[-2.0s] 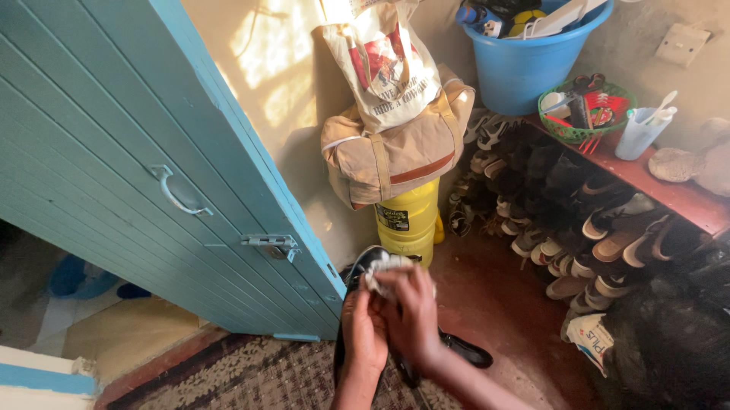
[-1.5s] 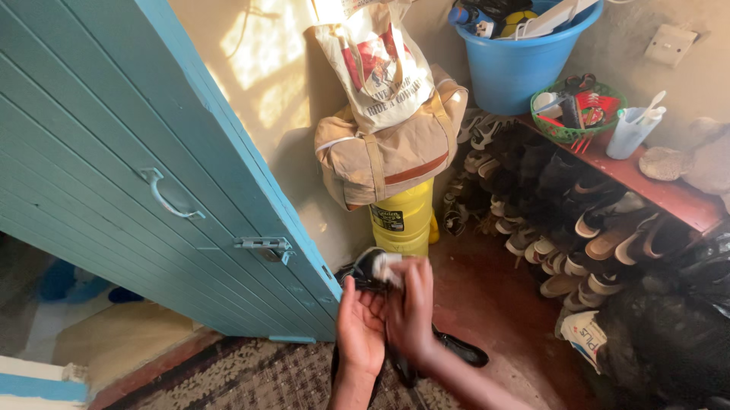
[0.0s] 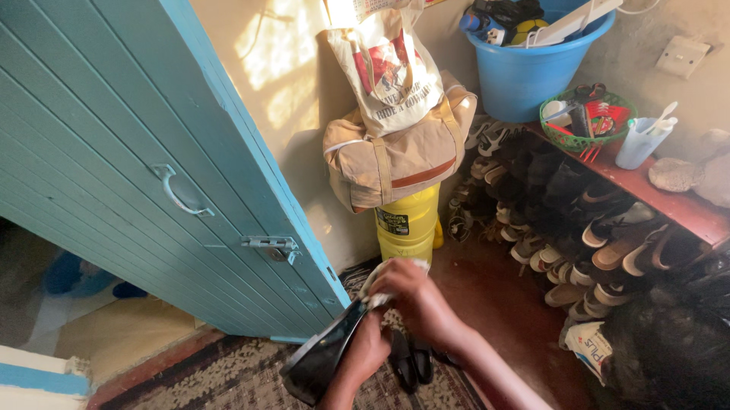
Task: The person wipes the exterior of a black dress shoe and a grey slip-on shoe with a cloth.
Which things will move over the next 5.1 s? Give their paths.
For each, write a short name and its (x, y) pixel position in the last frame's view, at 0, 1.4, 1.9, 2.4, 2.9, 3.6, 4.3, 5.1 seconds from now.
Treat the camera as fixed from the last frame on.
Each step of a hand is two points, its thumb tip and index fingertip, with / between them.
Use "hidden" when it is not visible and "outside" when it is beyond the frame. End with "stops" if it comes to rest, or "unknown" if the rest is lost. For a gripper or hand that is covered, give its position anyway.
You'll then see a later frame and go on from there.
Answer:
black patent flat shoe with bow: (331, 347) (376, 322) (352, 335) (339, 332) (344, 332) (341, 334) (371, 293) (371, 300)
crumpled patterned cloth: (386, 282) (345, 336) (347, 331) (369, 300) (386, 286) (361, 315) (399, 255) (383, 273)
left hand: (390, 329)/(390, 302) (412, 317)/(415, 303) (406, 306)/(410, 290) (393, 319)/(401, 299) (387, 313)/(391, 299) (393, 323)/(395, 297) (396, 312)/(394, 281) (325, 280)/(354, 269)
right hand: (383, 305)/(376, 296) (359, 351)/(349, 333) (352, 349)/(349, 335) (380, 308)/(380, 290) (390, 294)/(378, 293) (374, 329)/(359, 322) (404, 266)/(399, 249) (388, 293)/(385, 279)

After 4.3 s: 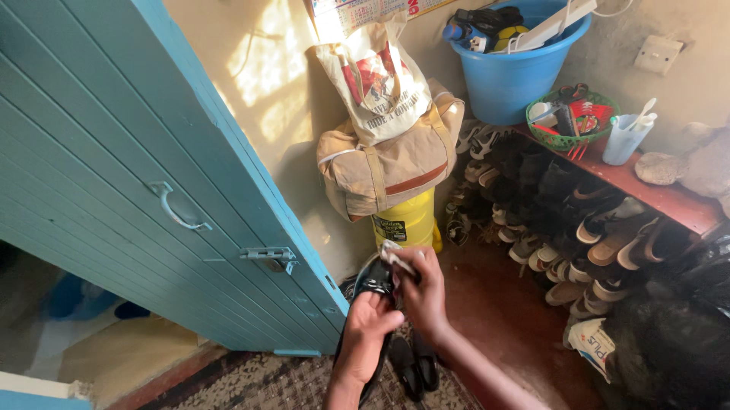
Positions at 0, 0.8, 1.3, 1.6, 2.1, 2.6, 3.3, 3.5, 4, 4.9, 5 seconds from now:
black patent flat shoe with bow: (370, 298) (370, 305) (373, 312) (361, 294) (368, 295) (347, 328) (371, 276) (365, 274) (372, 284) (376, 296) (375, 297)
crumpled patterned cloth: (396, 260) (381, 277) (386, 271) (378, 323) (382, 325) (392, 293) (404, 273) (395, 285) (395, 266) (410, 302) (408, 295)
left hand: (395, 315)/(392, 285) (324, 287)/(352, 275) (324, 283)/(352, 265) (314, 278)/(342, 261) (322, 281)/(356, 265) (424, 336)/(419, 311) (396, 318)/(388, 288) (358, 292)/(361, 259) (341, 281)/(366, 270) (327, 280)/(383, 278) (335, 280)/(388, 278)
right hand: (401, 271)/(395, 254) (386, 297)/(383, 283) (388, 289)/(387, 275) (377, 344)/(374, 326) (373, 345)/(375, 331) (396, 293)/(382, 286) (398, 291)/(399, 265) (392, 305)/(393, 272) (381, 305)/(366, 277) (399, 345)/(378, 317) (396, 340)/(378, 307)

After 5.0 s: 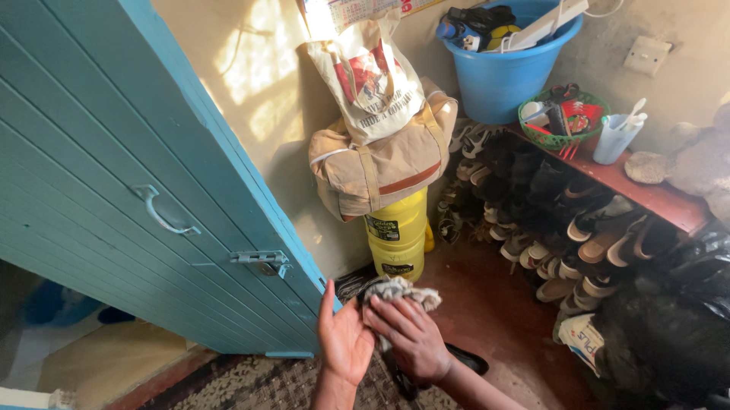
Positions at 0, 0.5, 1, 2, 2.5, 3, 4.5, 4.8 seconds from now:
black patent flat shoe with bow: (367, 301) (398, 335) (392, 341) (407, 301) (447, 314) (530, 304) (606, 237) (606, 237)
crumpled patterned cloth: (400, 297) (439, 337) (406, 362) (444, 380) (457, 386) (542, 362) (589, 282) (549, 315)
left hand: (326, 283)/(380, 281) (403, 326)/(406, 316) (409, 357)/(401, 329) (391, 357)/(406, 356) (418, 340)/(398, 317) (516, 305)/(501, 304) (601, 241)/(600, 230) (511, 259)/(513, 256)
right hand: (389, 343)/(371, 311) (406, 310)/(408, 317) (399, 325)/(394, 313) (419, 335)/(429, 346) (461, 348)/(457, 356) (545, 325)/(534, 326) (602, 259)/(611, 250) (552, 294)/(543, 296)

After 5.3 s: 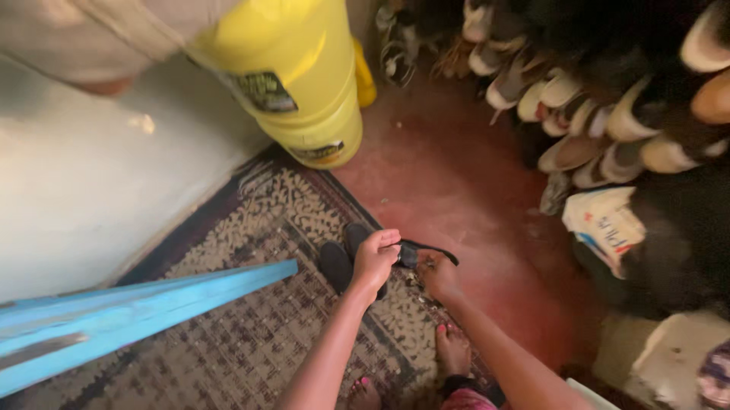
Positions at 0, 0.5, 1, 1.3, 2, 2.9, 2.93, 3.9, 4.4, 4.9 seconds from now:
black patent flat shoe with bow: (424, 254) (427, 260) (362, 269) (291, 375) hidden hidden hidden hidden hidden hidden
crumpled patterned cloth: (429, 290) (401, 280) (361, 302) outside hidden hidden hidden hidden hidden hidden
left hand: (395, 249)/(396, 233) (388, 287)/(388, 262) (328, 293)/(349, 291) (214, 386)/(287, 377) unknown
right hand: (420, 265)/(419, 255) (400, 261)/(406, 259) (372, 271)/(354, 278) outside unknown

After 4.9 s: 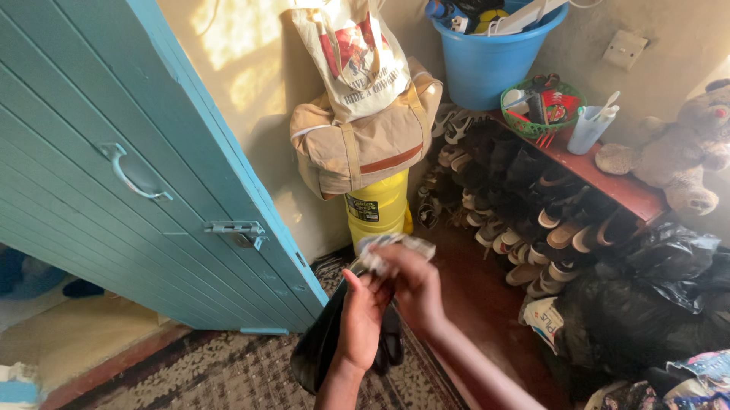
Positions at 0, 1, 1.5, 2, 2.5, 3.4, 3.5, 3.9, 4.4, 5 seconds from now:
black patent flat shoe with bow: (331, 319) (349, 291) (349, 293) (341, 294) (329, 301) (330, 303) (330, 302) (337, 307) (347, 267) (355, 256)
crumpled patterned cloth: (391, 252) (376, 287) (421, 250) (412, 250) (406, 276) (420, 243) (420, 243) (424, 245) (418, 267) (421, 266)
left hand: (344, 274)/(388, 260) (314, 263)/(364, 260) (324, 264)/(375, 245) (321, 267)/(368, 251) (377, 280)/(366, 266) (380, 286)/(369, 278) (381, 287)/(368, 279) (380, 295)/(375, 277) (313, 258)/(324, 256) (335, 257)/(335, 249)
right hand: (385, 270)/(375, 252) (381, 305)/(367, 290) (420, 262)/(427, 237) (411, 265)/(405, 253) (408, 283)/(404, 261) (422, 247)/(410, 238) (419, 257)/(409, 244) (416, 254)/(411, 237) (415, 262)/(409, 244) (419, 256)/(414, 242)

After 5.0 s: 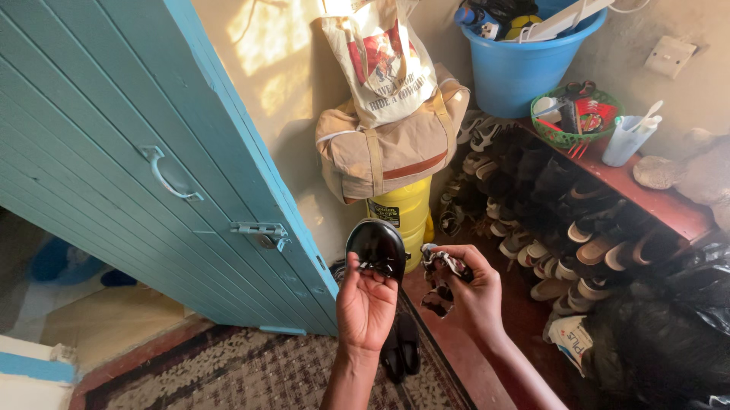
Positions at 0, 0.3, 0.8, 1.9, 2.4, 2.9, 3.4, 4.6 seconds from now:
black patent flat shoe with bow: (374, 262) (337, 295) (324, 331) (330, 328) (346, 325) (337, 335) stops
crumpled patterned cloth: (441, 276) (461, 242) (387, 268) (395, 275) (404, 260) (378, 293) (377, 289) (388, 266)
left hand: (354, 262)/(355, 254) (399, 271)/(398, 257) (395, 294)/(385, 273) (397, 303)/(380, 293) (407, 310)/(403, 297) (416, 312)/(406, 281) (411, 321)/(400, 293) (406, 320)/(400, 293)
right hand: (440, 265)/(435, 251) (469, 241)/(469, 215) (393, 296)/(384, 290) (397, 299)/(389, 275) (405, 273)/(392, 256) (395, 299)/(375, 289) (397, 292)/(378, 278) (410, 281)/(389, 262)

